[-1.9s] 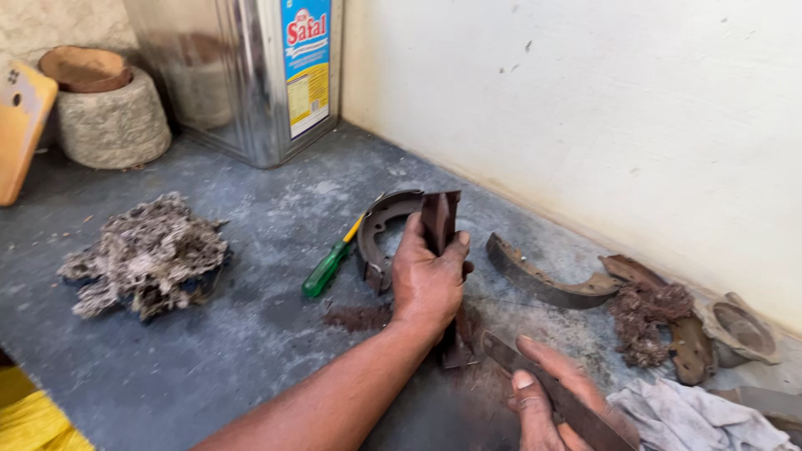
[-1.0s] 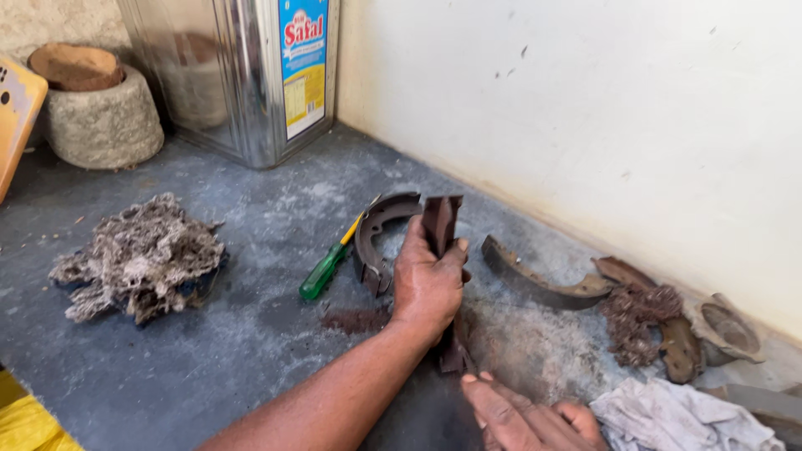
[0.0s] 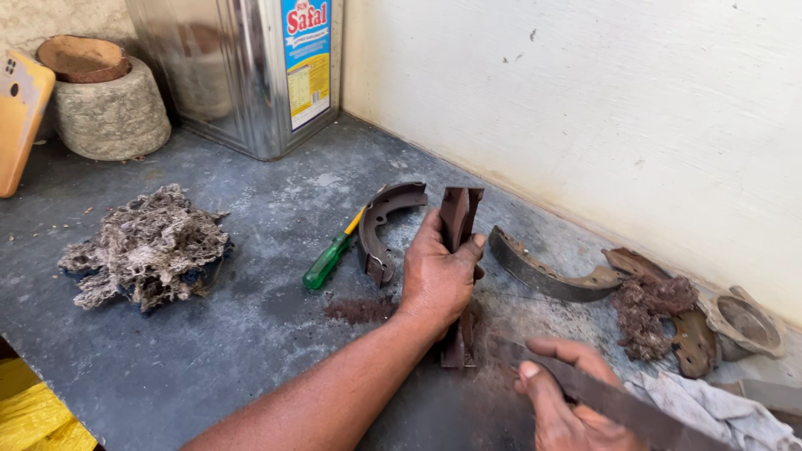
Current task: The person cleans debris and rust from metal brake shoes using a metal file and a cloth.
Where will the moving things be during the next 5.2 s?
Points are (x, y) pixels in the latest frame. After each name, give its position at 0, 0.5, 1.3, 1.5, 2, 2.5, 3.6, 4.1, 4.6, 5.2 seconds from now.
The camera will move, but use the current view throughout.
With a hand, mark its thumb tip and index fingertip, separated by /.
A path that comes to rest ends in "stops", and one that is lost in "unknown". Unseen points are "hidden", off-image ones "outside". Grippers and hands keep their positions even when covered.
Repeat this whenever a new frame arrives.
flat metal file blade: (614, 403) (547, 434) (562, 438) (537, 440) (524, 432) (616, 403) (657, 310) (648, 332) (636, 365) (631, 402)
left hand: (483, 236)/(470, 218) (487, 245)/(472, 220) (487, 245)/(469, 233) (489, 244)/(472, 229) (493, 250)/(478, 235) (502, 244)/(490, 222) (502, 240)/(491, 227) (486, 230)/(472, 219) (481, 233)/(468, 212) (481, 233)/(468, 214)
right hand: (529, 358)/(533, 338) (510, 425)/(501, 406) (516, 407)/(520, 403) (495, 407)/(503, 408) (488, 392)/(493, 385) (515, 358)/(518, 361) (490, 329)/(490, 330) (490, 325)/(485, 328) (489, 331)/(492, 328) (508, 352)/(510, 349)

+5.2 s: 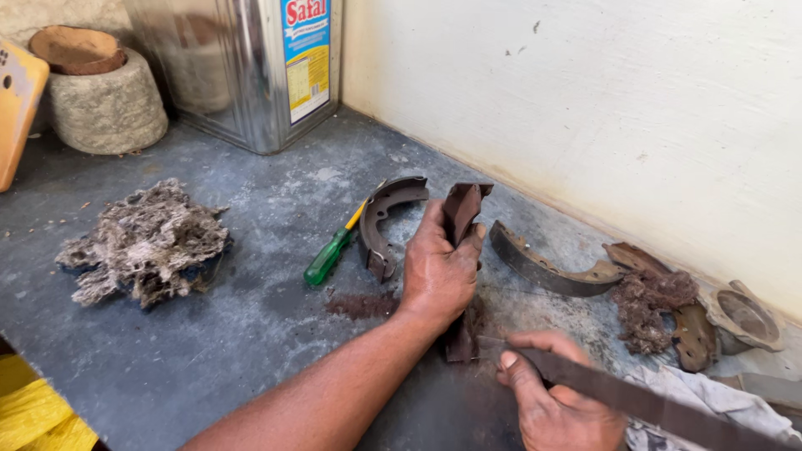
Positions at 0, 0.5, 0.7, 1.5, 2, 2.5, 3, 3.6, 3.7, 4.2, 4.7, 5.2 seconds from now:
rusty curved brake shoe: (464, 266) (466, 273) (461, 272) (460, 275) (455, 274) (521, 263) (449, 244) (426, 220) (430, 221) (393, 185) (361, 147) (354, 140)
flat metal file blade: (633, 398) (687, 362) (686, 354) (705, 346) (728, 352) outside outside (762, 370) stops
brown stringy rag: (649, 306) (649, 306) (649, 306) (649, 306) (649, 306) (649, 306) (649, 306) (649, 306) (637, 293) (560, 365) (504, 278) (397, 282)
left hand: (480, 229)/(467, 210) (491, 233)/(477, 214) (488, 234)/(475, 214) (481, 227)/(465, 217) (475, 227)/(458, 211) (536, 256)/(538, 223) (466, 207)/(453, 181) (429, 176)/(416, 153) (431, 178)/(422, 157) (385, 145)/(373, 120) (340, 105)/(323, 80) (294, 84)/(309, 70)
right hand: (507, 348)/(509, 346) (499, 342)/(499, 343) (502, 340)/(502, 341) (504, 329)/(505, 336) (525, 340)/(524, 334) (703, 365)/(703, 348) (763, 385)/outside (634, 322)/(673, 288) (616, 315)/(653, 279) (587, 378)/(586, 348) (525, 299)/(531, 262) (421, 302)/(440, 276)

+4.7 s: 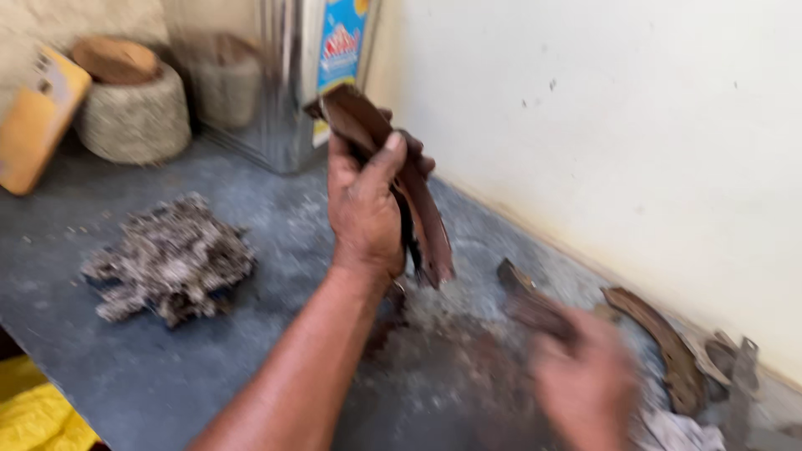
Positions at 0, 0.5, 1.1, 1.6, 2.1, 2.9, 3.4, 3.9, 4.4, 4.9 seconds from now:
rusty curved brake shoe: (407, 182) (403, 175) (446, 176) (512, 332) (513, 356) (509, 346) (507, 347) (498, 340) (508, 342) (498, 350)
brown stringy rag: (541, 318) (437, 313) (444, 324) (611, 388) (586, 388) (548, 354) (562, 357) (507, 409) (592, 347) (527, 341)
left hand: (394, 142)/(378, 117) (353, 120)/(369, 108) (404, 110)/(428, 102) (530, 278)/(524, 282) (535, 275)/(538, 289) (521, 264)/(518, 268) (511, 264)/(514, 267) (501, 254)/(510, 269) (500, 249)/(523, 268) (500, 255)/(520, 271)
right hand: (543, 333)/(549, 297) (444, 328)/(461, 304) (441, 350)/(431, 319) (610, 380)/(610, 349) (560, 379)/(576, 352) (522, 357)/(519, 339) (558, 349)/(549, 340) (509, 408)/(504, 388) (587, 330)/(583, 315) (516, 364)/(510, 335)

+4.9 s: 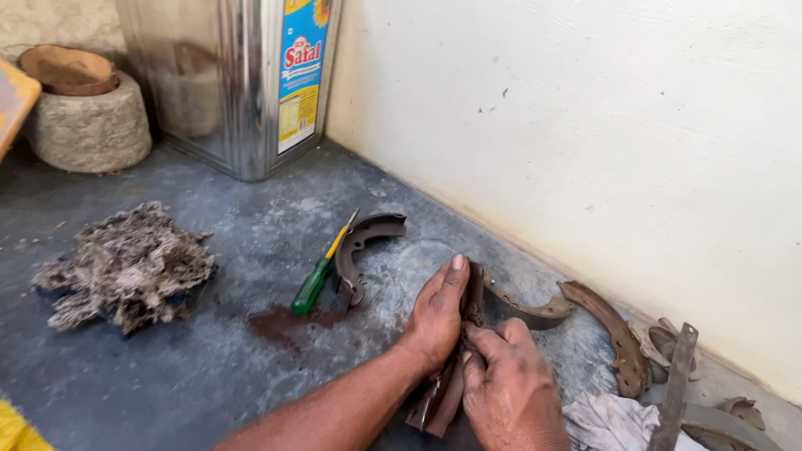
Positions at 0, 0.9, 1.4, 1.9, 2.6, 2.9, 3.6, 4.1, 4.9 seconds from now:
rusty curved brake shoe: (457, 348) (468, 366) (470, 366) (469, 368) (472, 357) (478, 348) (481, 380) (474, 358) (463, 358)
brown stringy rag: (474, 336) (502, 283) (503, 353) (480, 409) (506, 387) (516, 381) (548, 336) (505, 377) (500, 433)
left hand: (457, 257)/(479, 272) (489, 275)/(480, 281) (498, 279)/(492, 294) (513, 291)/(493, 300) (500, 279)/(486, 293) (491, 292)/(511, 306) (511, 307)/(516, 325) (500, 294)/(508, 309) (497, 280)/(506, 290)
right hand: (475, 361)/(470, 333) (493, 318)/(499, 277) (487, 383)/(483, 338) (479, 424)/(468, 400) (483, 400)/(483, 374) (490, 388)/(493, 368) (520, 358)/(542, 322) (487, 418)/(462, 395) (500, 436)/(484, 428)

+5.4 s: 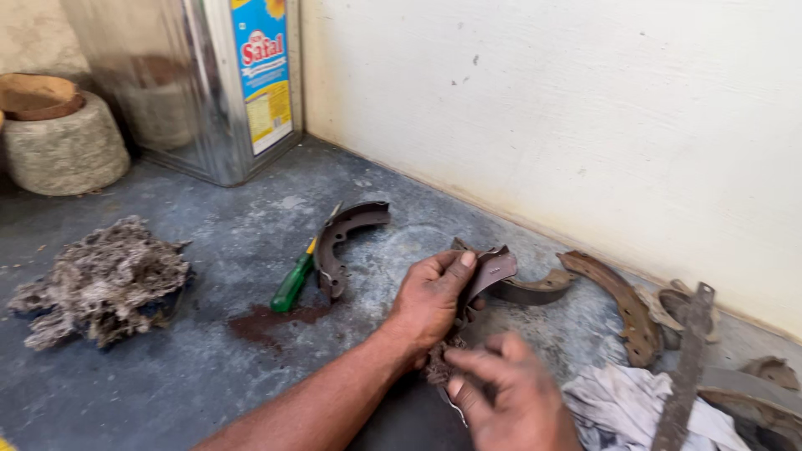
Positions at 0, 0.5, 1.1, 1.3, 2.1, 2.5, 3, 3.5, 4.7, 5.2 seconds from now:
rusty curved brake shoe: (456, 326) (448, 318) (457, 365) (460, 359) (453, 363) (461, 354) (464, 363) (446, 361) (429, 371) (461, 370)
flat metal file blade: (687, 370) (687, 370) (687, 370) (687, 370) (726, 357) (655, 333) (644, 308) (510, 324) (452, 352) (494, 363)
brown stringy rag: (445, 363) (534, 360) (534, 385) (536, 391) (535, 401) stops
left hand: (472, 252)/(486, 264) (460, 248)/(480, 258) (480, 339)/(496, 329) (493, 323)/(484, 318) (475, 359)/(464, 330) (444, 447)/(425, 329) (452, 421)/(451, 332) (442, 444)/(427, 337) outside/(410, 359) outside/(441, 368)
right hand: (473, 383)/(466, 357) (550, 358)/(538, 349) (539, 370)/(536, 372) (540, 357)/(544, 378) (683, 371)/outside (682, 345)/(734, 326) (631, 343)/(644, 309) (530, 339)/(511, 302) (480, 386)/(460, 329) (519, 416)/(502, 356)

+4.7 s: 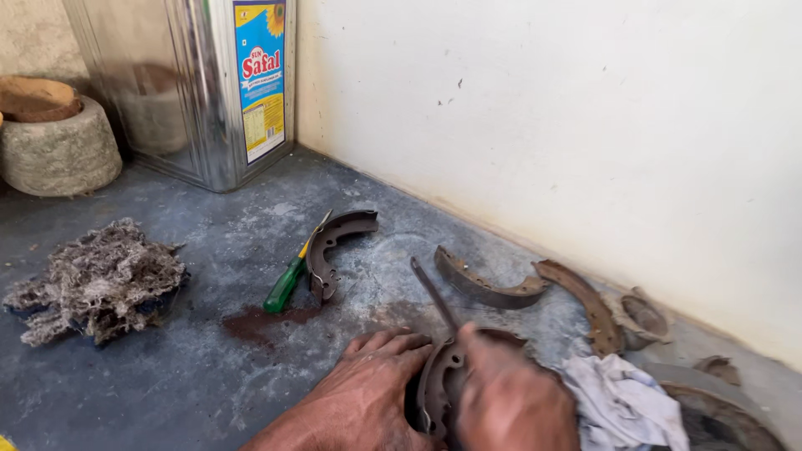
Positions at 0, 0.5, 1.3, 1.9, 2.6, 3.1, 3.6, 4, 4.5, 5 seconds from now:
rusty curved brake shoe: (447, 355) (474, 356) (479, 352) (480, 346) (482, 339) (473, 346) (470, 344) stops
flat metal file blade: (466, 341) (495, 356) (575, 334) (605, 346) (605, 287) (572, 276) (577, 266) (580, 279) (555, 261) (563, 270)
left hand: (440, 441)/(427, 345) (453, 436)/(453, 355) (464, 415)/(450, 353) (462, 423)/(454, 347) (462, 404)/(454, 333) (460, 402)/(452, 333) (466, 404)/(458, 330) (466, 392)/(456, 323) (467, 388)/(468, 336) (464, 388)/(457, 321)
right hand: (487, 371)/(473, 323) (513, 402)/(500, 351) (557, 366)/(567, 333) (577, 347)/(584, 342) (526, 303)/(530, 300) (500, 311)/(500, 311) (502, 310)/(500, 311) (507, 306)/(504, 307) (485, 309)/(483, 311) (501, 308)/(498, 310)

